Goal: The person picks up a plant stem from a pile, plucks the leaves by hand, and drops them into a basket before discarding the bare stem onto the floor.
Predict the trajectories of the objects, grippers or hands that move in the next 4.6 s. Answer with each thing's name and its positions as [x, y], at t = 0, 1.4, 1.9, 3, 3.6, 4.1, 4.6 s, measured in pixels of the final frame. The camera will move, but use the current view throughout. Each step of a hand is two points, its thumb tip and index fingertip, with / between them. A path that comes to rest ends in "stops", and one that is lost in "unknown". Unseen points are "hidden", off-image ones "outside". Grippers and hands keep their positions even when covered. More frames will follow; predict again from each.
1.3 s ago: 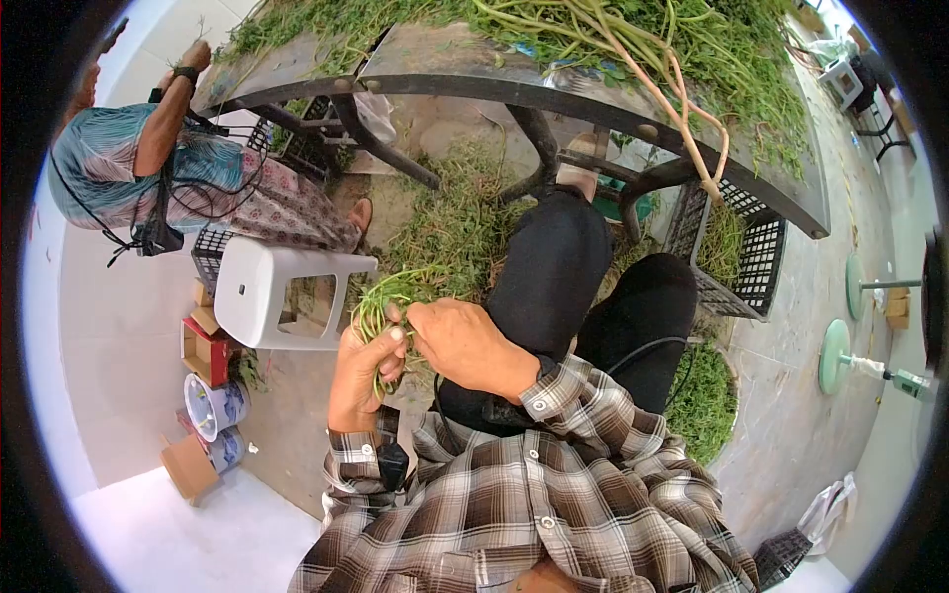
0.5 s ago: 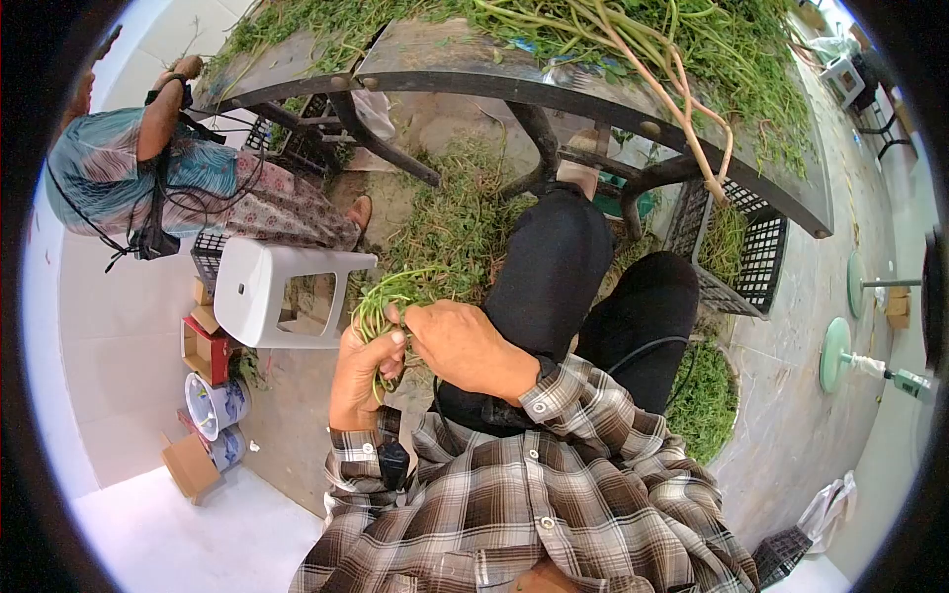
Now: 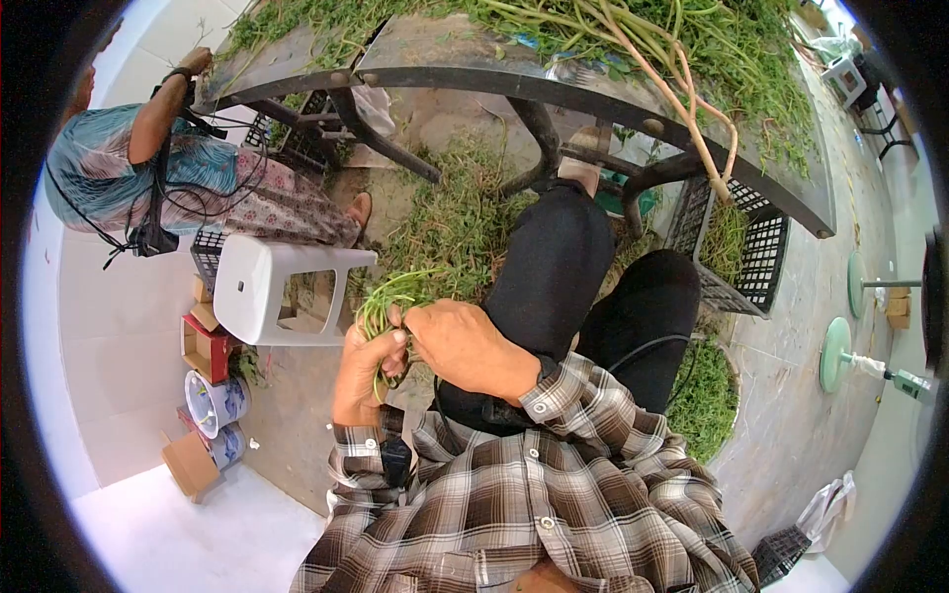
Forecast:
leafy green plant stem: [381, 302] [388, 302] [387, 304] [335, 335] [366, 338] [372, 328] [378, 326]
left hand: [404, 333]/[396, 317] [406, 323]/[402, 316] [404, 325]/[401, 317] [342, 390]/[324, 384] [388, 398]/[374, 384] [390, 366]/[386, 352] [395, 359]/[394, 346]
right hand: [417, 338]/[425, 329] [417, 335]/[418, 321] [418, 336]/[413, 317] [421, 284]/[434, 309] [417, 315]/[412, 303] [416, 326]/[415, 314] [419, 338]/[423, 327]

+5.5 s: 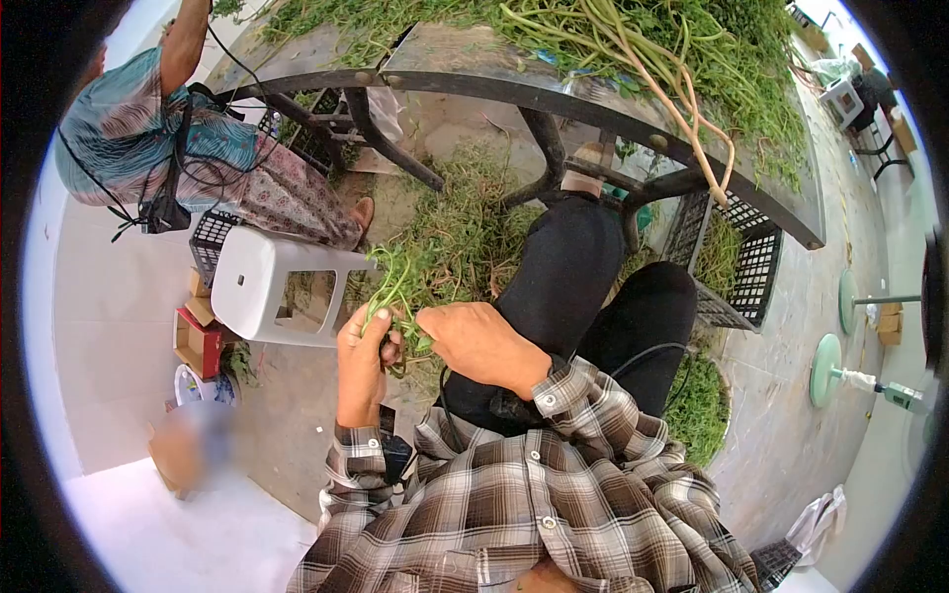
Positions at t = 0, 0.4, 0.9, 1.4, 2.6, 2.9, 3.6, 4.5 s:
leafy green plant stem: [389, 294] [386, 293] [353, 288] [357, 293] [389, 285] [392, 286] [382, 280] [414, 281]
left hand: [387, 311]/[397, 312] [373, 289]/[381, 299] [343, 290]/[351, 294] [356, 317]/[364, 325] [398, 316]/[396, 328] [400, 314]/[401, 320] [389, 306]/[394, 318] [422, 309]/[425, 316]

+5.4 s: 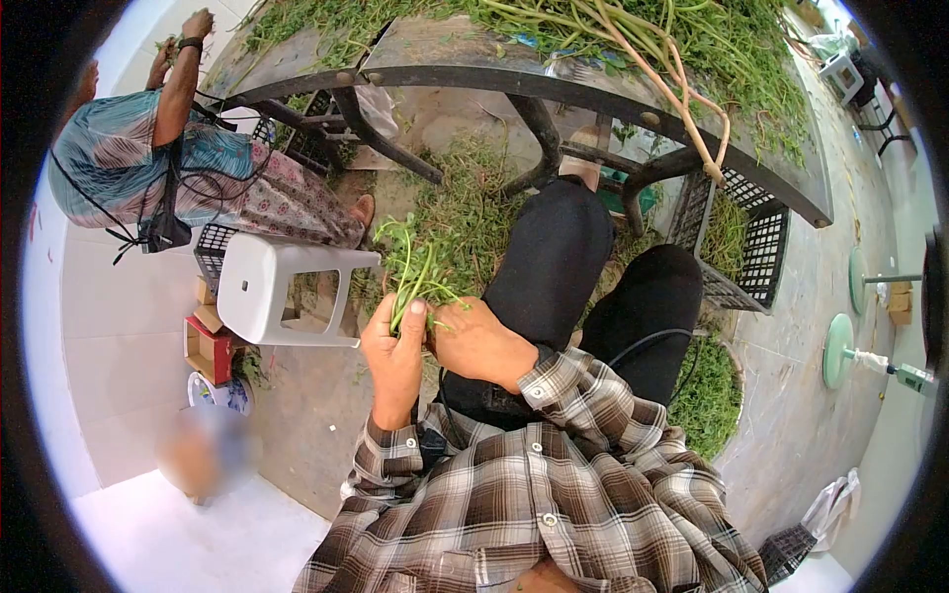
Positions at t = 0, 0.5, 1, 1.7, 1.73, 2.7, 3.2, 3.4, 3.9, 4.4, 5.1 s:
leafy green plant stem: [412, 276] [399, 275] [341, 290] [355, 291] [355, 291] [383, 290] [404, 284] [402, 281] [347, 291] [337, 296] [330, 295]
left hand: [416, 298]/[424, 310] [401, 299]/[411, 310] [331, 309]/[341, 313] [341, 310]/[351, 320] [341, 309]/[351, 319] [373, 296]/[382, 309] [394, 296]/[408, 298] [390, 292]/[403, 298] [330, 301]/[343, 310] [316, 311]/[326, 320] [318, 312]/[327, 320]
right hand: [435, 336]/[431, 325] [432, 335]/[434, 327] [431, 327]/[423, 308] [416, 318]/[431, 306] [416, 318]/[431, 307] [420, 331]/[426, 314] [416, 336]/[418, 316] [416, 332]/[420, 313] [418, 300]/[428, 296] [424, 325]/[426, 317] [435, 333]/[432, 327]

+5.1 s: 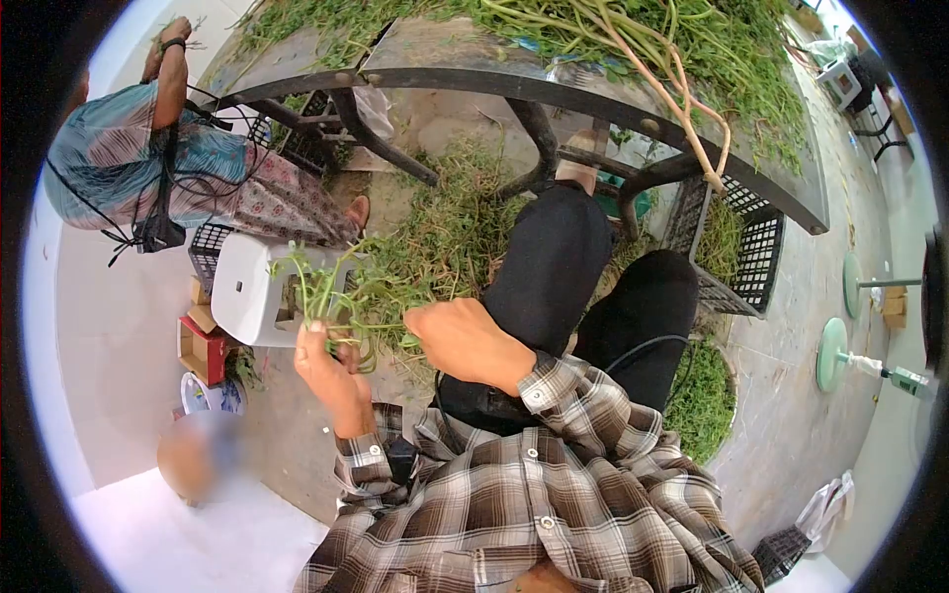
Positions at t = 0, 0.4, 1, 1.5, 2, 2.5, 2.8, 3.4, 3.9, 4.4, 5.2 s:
leafy green plant stem: [326, 299] [360, 288] [384, 275] [399, 279] [414, 284] [414, 287] [414, 288] [414, 291] stops
left hand: [314, 317]/[323, 325] [331, 289]/[342, 299] [357, 271]/[367, 285] [377, 272]/[385, 286] [401, 279]/[406, 285] [400, 286]/[406, 293] [400, 287]/[410, 294] [401, 291]/[408, 297] [403, 293]/[412, 299] [413, 292]/[423, 301] [407, 276]/[409, 293]
right hand: [432, 338]/[429, 332] [429, 334]/[418, 320] [413, 331]/[426, 327] [420, 339]/[425, 327] [424, 331]/[430, 323] [422, 333]/[430, 323] [420, 335]/[429, 325] [417, 334]/[428, 328] [419, 342]/[424, 326] [421, 342]/[416, 315] [420, 340]/[424, 339]

